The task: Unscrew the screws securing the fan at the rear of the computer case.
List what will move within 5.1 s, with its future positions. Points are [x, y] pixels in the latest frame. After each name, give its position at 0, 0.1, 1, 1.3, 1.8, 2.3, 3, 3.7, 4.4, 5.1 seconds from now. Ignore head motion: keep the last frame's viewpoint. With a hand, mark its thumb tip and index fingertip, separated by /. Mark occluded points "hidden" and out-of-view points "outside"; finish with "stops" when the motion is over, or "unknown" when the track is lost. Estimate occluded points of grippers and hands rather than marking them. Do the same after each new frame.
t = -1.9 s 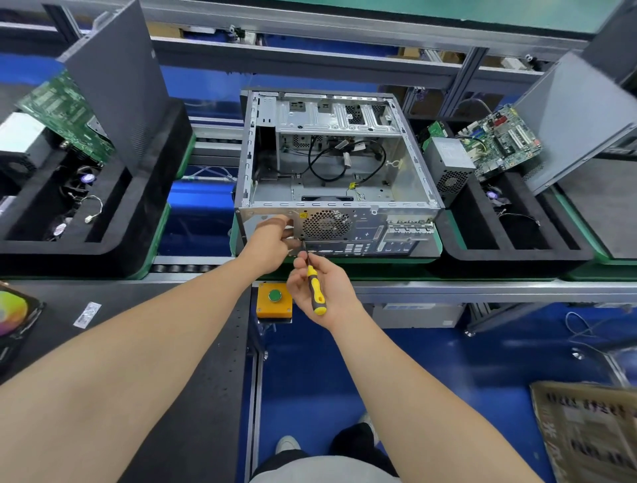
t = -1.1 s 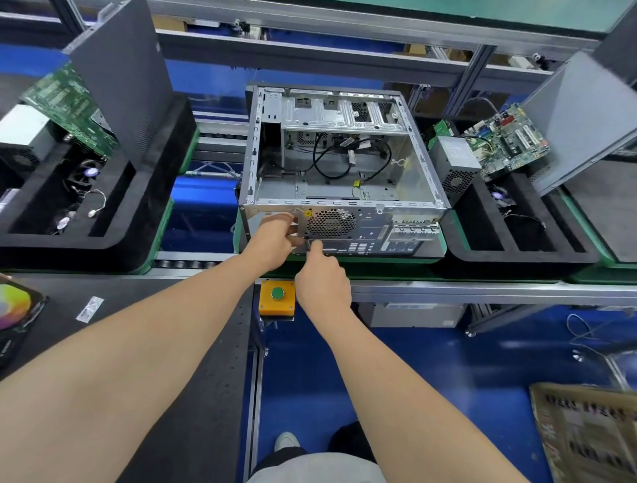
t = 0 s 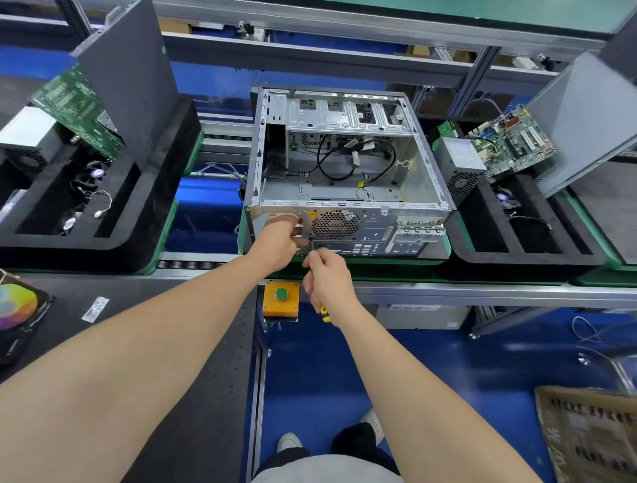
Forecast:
yellow and black screwdriver: [323, 312] [323, 309] [314, 286] [315, 287] [317, 287] [317, 286] [314, 290] [316, 290] [319, 290] [311, 292]
right hand: [316, 255]/[308, 267] [317, 258]/[316, 265] [308, 255]/[296, 252] [316, 259]/[313, 264] [313, 258]/[298, 254] [311, 258]/[299, 253] [313, 268]/[297, 268] [315, 257]/[299, 262] [317, 262]/[302, 269] [311, 262]/[301, 265]

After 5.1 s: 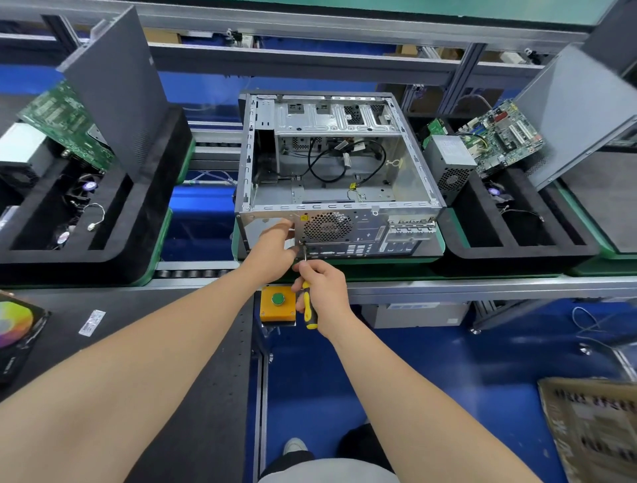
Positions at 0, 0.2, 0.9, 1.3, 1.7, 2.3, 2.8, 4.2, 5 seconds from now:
yellow and black screwdriver: [307, 296] [310, 311] [315, 322] [307, 262] [310, 261] [313, 262] [337, 270] [503, 283] [371, 303]
left hand: [297, 247]/[302, 227] [294, 251]/[293, 226] [301, 242]/[288, 218] [300, 252]/[295, 227] [304, 255]/[301, 246] [309, 257]/[300, 246] [335, 262]/[325, 257] [488, 234]/[478, 228] [353, 261]/[358, 259]
right hand: [305, 265]/[295, 269] [307, 264]/[299, 271] [305, 262]/[302, 270] [304, 263]/[304, 268] [306, 264]/[303, 270] [311, 264]/[308, 271] [336, 273]/[332, 281] [504, 245]/[492, 254] [362, 274]/[354, 292]

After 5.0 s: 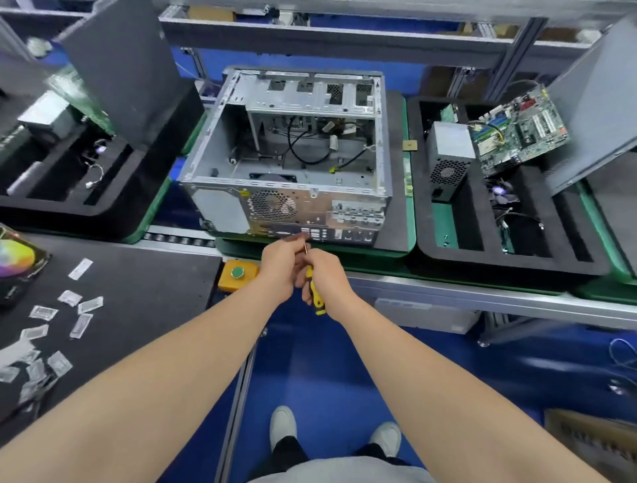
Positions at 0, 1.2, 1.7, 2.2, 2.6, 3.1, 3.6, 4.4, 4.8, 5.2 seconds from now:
yellow and black screwdriver: [314, 288] [300, 274] [291, 267] [298, 263] [296, 266] [298, 233] [296, 266] [296, 273] [296, 265] [297, 234]
left hand: [303, 243]/[308, 242] [297, 237]/[303, 231] [270, 221]/[277, 230] [248, 163]/[270, 188] [266, 172]/[273, 195] [268, 176]/[268, 194] [268, 176]/[270, 194] [265, 175]/[272, 190] [267, 176]/[272, 194] [265, 173]/[267, 193]
right hand: [309, 258]/[298, 274] [301, 247]/[286, 255] [289, 239]/[277, 239] [296, 237]/[277, 232] [292, 244]/[277, 237] [301, 238]/[292, 250] [292, 241]/[283, 241] [298, 244]/[289, 247] [291, 240]/[280, 237] [303, 245]/[289, 245]

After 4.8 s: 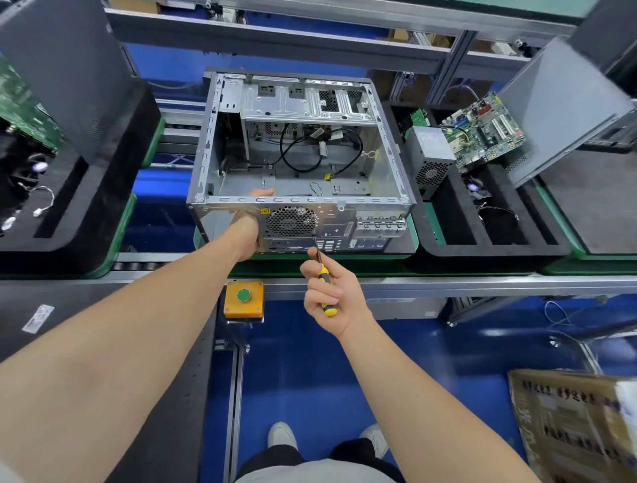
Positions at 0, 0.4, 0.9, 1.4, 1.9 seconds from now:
yellow and black screwdriver: [325, 282] [316, 249] [321, 284] [330, 282] hidden
right hand: [315, 257]/[307, 255] [324, 259]/[309, 261] [315, 255]/[306, 256] [317, 253]/[302, 245] [323, 256]/[322, 251]

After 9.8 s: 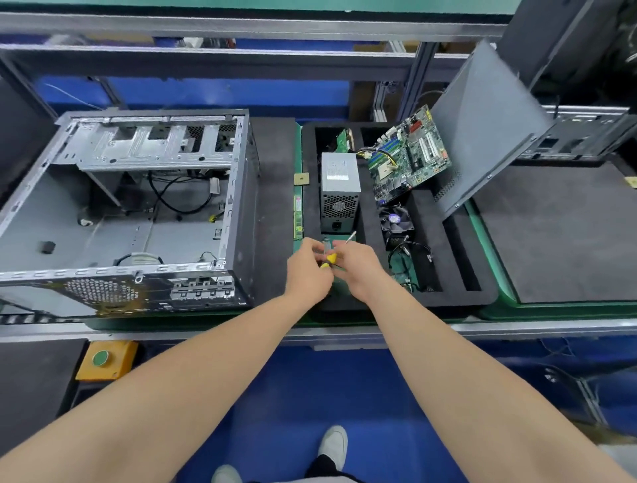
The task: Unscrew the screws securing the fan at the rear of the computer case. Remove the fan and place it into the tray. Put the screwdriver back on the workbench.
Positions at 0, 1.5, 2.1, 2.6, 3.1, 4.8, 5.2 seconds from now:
yellow and black screwdriver: [334, 256] [271, 261] [271, 261] [271, 261] [271, 261] [271, 261] [269, 271]
black case fan: hidden hidden hidden [89, 212] [132, 133] [342, 225] [342, 225]
left hand: [327, 268]/[325, 251] [155, 254]/[170, 247] [142, 282]/[152, 283] [143, 198]/[165, 205] [216, 130]/[225, 110] [297, 208]/[312, 206] [289, 243]/[284, 248]
right hand: [332, 253]/[329, 247] [177, 234]/[179, 223] [175, 276]/[192, 278] [154, 194]/[167, 207] [238, 130]/[235, 106] [314, 207]/[310, 207] [289, 248]/[282, 245]

